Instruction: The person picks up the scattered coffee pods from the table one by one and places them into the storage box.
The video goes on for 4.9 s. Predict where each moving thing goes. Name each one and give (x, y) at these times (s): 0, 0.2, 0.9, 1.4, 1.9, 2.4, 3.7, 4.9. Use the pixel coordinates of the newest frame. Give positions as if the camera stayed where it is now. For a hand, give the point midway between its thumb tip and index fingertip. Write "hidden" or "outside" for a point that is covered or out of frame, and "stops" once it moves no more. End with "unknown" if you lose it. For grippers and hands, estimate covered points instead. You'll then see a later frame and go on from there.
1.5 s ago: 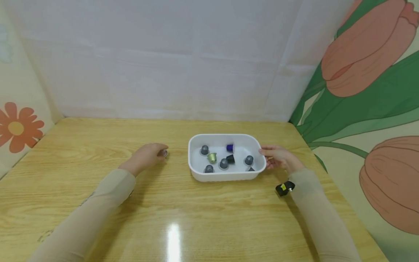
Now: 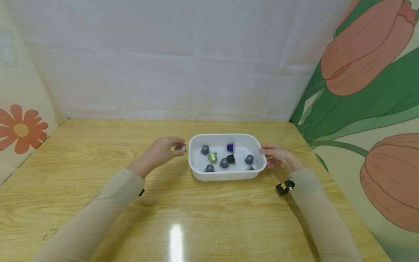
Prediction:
green coffee pod: (183, 148) (188, 148) (196, 151) (199, 165) stops
left hand: (179, 150) (184, 148) (199, 154) (199, 156) (191, 151) (175, 152) (152, 154) (150, 155)

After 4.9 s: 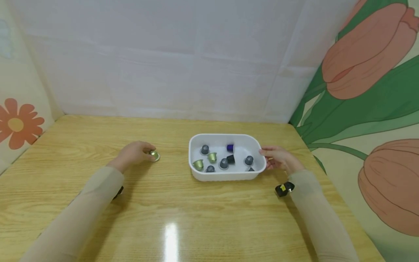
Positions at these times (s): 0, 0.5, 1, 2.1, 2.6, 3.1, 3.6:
green coffee pod: (154, 155) (159, 151) (172, 150) (189, 143) (194, 141) (197, 140) (205, 142)
left hand: (149, 153) (153, 149) (165, 148) (183, 142) (187, 141) (191, 142) (198, 141)

